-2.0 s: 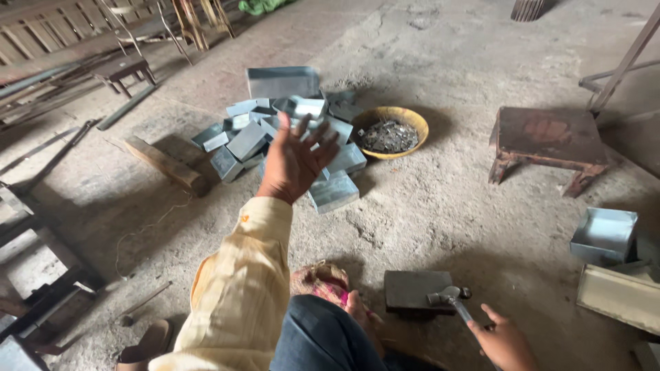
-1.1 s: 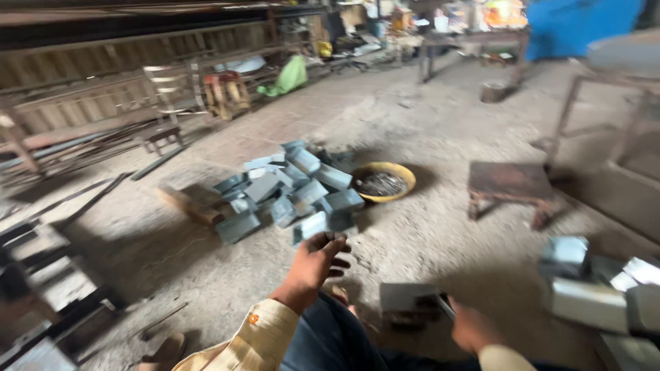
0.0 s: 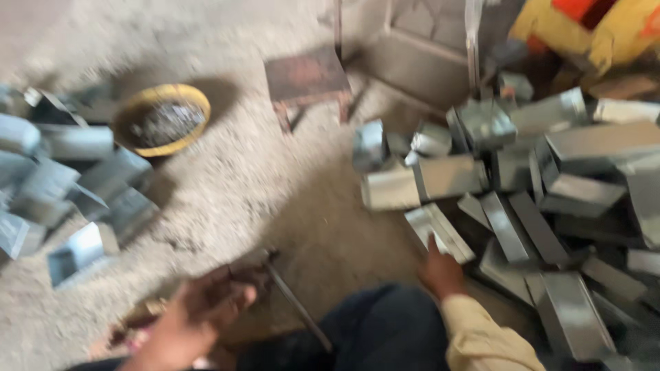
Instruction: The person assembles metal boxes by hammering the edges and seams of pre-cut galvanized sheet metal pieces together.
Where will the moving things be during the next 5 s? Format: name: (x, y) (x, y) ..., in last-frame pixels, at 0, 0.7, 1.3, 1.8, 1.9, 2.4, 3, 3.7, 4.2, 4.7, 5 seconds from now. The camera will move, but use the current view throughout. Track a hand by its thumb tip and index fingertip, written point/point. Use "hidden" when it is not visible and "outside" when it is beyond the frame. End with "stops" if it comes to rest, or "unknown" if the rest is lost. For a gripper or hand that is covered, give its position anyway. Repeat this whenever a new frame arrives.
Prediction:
ball-peen hammer: (289, 294) (289, 294) (284, 290) (281, 286) (283, 280) (217, 275) (234, 288) (251, 258) (264, 248) (292, 230) (238, 256)
galvanized sheet metal box: (438, 233) (333, 188) (13, 339) (126, 256) (132, 256) (138, 255) (145, 254) (155, 251) (133, 252) (122, 267) (127, 263)
left hand: (249, 298)/(253, 273) (198, 295)/(211, 285) (159, 300)/(162, 290) (171, 244)/(175, 253) (176, 245)/(179, 254) (185, 246)/(188, 254) (188, 248)/(188, 255) (193, 247)/(193, 253) (180, 240)/(179, 240) (191, 263)/(203, 252) (194, 261)/(204, 252)
right hand: (420, 262)/(431, 233) (349, 188)/(371, 135) (166, 335)/(173, 285) (264, 286)/(271, 289) (267, 286)/(276, 280) (209, 299)/(203, 274) (226, 306)/(234, 275) (237, 286)/(246, 258) (252, 275)/(263, 251) (229, 238)/(247, 240) (232, 273)/(239, 240)

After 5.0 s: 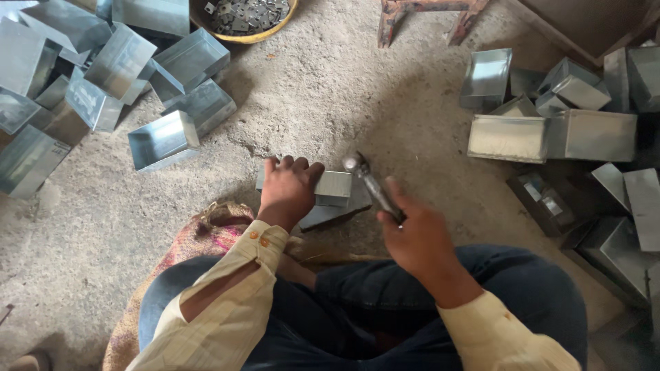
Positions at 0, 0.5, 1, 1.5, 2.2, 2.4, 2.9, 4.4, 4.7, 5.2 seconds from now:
ball-peen hammer: (377, 192) (401, 183) (402, 170) (387, 180) (360, 200) (370, 195) (370, 200) (406, 187) (403, 185) (399, 175)
galvanized sheet metal box: (309, 185) (311, 190) (310, 193) (303, 188) (304, 181) (307, 181) (303, 185) (314, 188) (313, 200) (312, 201)
left hand: (308, 182)/(317, 175) (307, 180)/(318, 169) (318, 226)/(318, 160) (309, 217)/(309, 158) (308, 215)/(307, 154) (309, 216)/(307, 155) (304, 215)/(305, 155) (313, 198)/(302, 153) (330, 196)/(298, 157) (321, 234)/(314, 167)
right hand: (378, 211)/(387, 175) (396, 201)/(403, 178) (400, 199)/(414, 168) (386, 203)/(397, 177) (367, 216)/(368, 193) (374, 218)/(378, 193) (375, 218)/(379, 198) (397, 197)/(397, 184) (397, 196)/(396, 184) (393, 197)/(401, 174)

